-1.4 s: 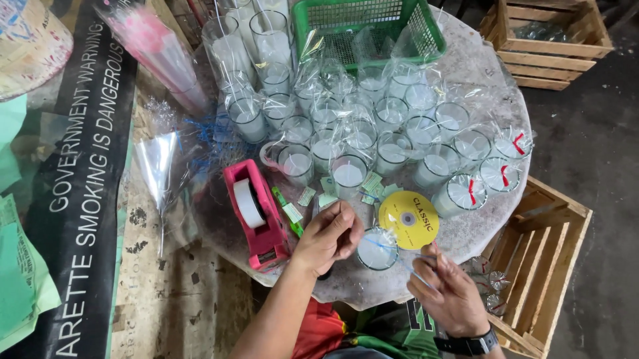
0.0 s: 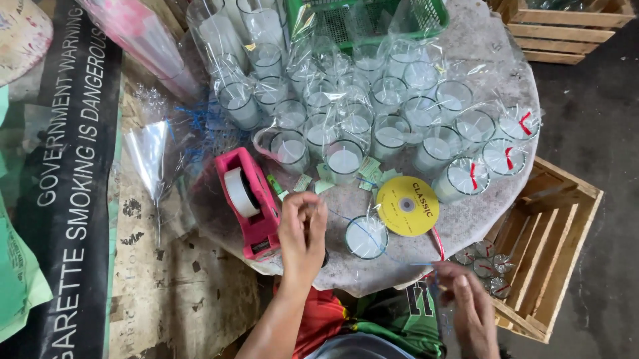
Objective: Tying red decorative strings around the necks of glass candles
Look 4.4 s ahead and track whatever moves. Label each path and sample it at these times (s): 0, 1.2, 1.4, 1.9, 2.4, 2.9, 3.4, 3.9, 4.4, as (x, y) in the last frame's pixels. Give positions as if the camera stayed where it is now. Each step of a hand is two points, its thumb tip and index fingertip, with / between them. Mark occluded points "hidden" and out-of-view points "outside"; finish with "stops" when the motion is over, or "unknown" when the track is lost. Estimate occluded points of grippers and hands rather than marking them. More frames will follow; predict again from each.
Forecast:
thin blue string: (371, 236) (368, 232) (369, 233) (368, 228) (376, 234) (374, 235) (375, 241) (363, 231) (359, 257)
left hand: (324, 208)/(321, 206) (354, 215)/(356, 214) (355, 216)/(357, 215) (362, 241)/(360, 235) (368, 229)/(362, 222) (365, 237)/(360, 245) (351, 229)/(343, 223) (333, 208)/(318, 215) (325, 274)/(325, 272)
right hand: (464, 276)/(436, 274) (387, 258)/(375, 253) (377, 267)/(371, 262) (373, 228)/(368, 220) (382, 242)/(380, 236) (384, 239)/(379, 235) (398, 255)/(401, 258) (385, 260)/(393, 262) (362, 270)/(360, 244)

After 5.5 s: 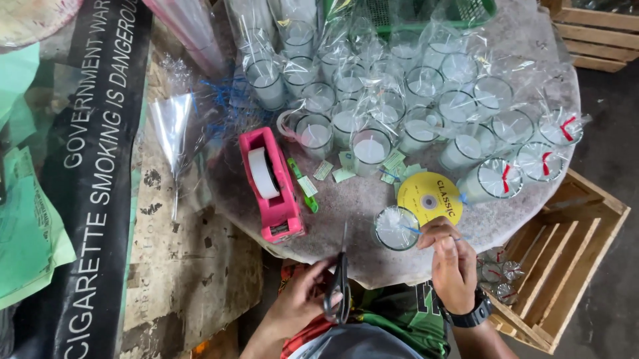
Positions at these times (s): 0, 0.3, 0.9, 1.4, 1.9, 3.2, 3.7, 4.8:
black-handled scissors: (340, 274) (347, 284) (390, 280) (383, 268) (354, 217) stops
thin blue string: (434, 234) (439, 232) (433, 236) (465, 260) (483, 245) stops
red ribbon: (458, 240) (458, 240) (458, 240) (458, 240) (458, 240) (367, 296) (326, 277) (396, 251)
left hand: (343, 293)/(346, 261) (345, 314)/(357, 290) (394, 320)/(399, 288) (386, 301)/(374, 267) (367, 267)/(356, 242) (356, 322)/(349, 328) (302, 298)/(307, 303) (379, 250)/(380, 257)
right hand: (449, 238)/(423, 250) (450, 234)/(426, 247) (458, 234)/(441, 254) (468, 260)/(450, 264) (443, 281)/(454, 267) (425, 241)/(423, 217) (418, 249)/(428, 206) (418, 255)/(410, 235)

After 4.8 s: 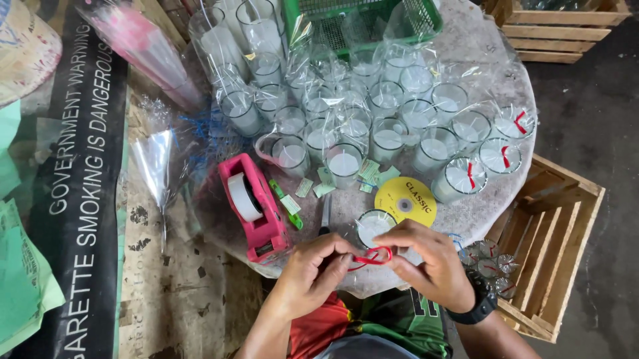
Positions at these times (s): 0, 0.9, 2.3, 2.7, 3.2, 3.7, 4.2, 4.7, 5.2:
red ribbon: (372, 256) (350, 190) (375, 242) (373, 229) (373, 218) (376, 223) (373, 225) (372, 240) (372, 237)
left hand: (351, 257)/(353, 264) (340, 196)/(340, 193) (375, 246)/(372, 242) (367, 228)/(368, 233) (372, 212)/(367, 210) (366, 220)/(368, 225) (365, 224)/(365, 226) (362, 261)/(353, 268) (359, 255)/(350, 259)
right hand: (386, 258)/(378, 239) (368, 187)/(364, 188) (388, 230)/(355, 207) (390, 230)/(386, 226) (385, 220)/(381, 218) (390, 220)/(381, 220) (381, 223)/(381, 226) (386, 220)/(380, 220) (369, 239)/(381, 230)

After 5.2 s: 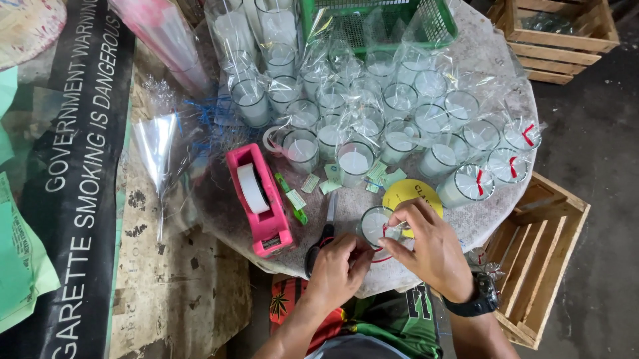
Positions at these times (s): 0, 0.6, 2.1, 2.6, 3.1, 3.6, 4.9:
black-handled scissors: (326, 237) (326, 237) (333, 254) (379, 294) (379, 276) (369, 276) (357, 207)
left hand: (370, 253)/(360, 256) (380, 261)/(369, 270) (332, 279)/(326, 240) (377, 350)/(380, 305) (385, 316)/(379, 280) (367, 308)/(368, 263) (334, 223)/(335, 205)
right hand: (383, 237)/(395, 228) (385, 215)/(388, 221) (399, 245)/(405, 234) (405, 241)/(404, 241) (403, 244)/(406, 246) (411, 223)/(410, 205) (407, 231)/(412, 230)

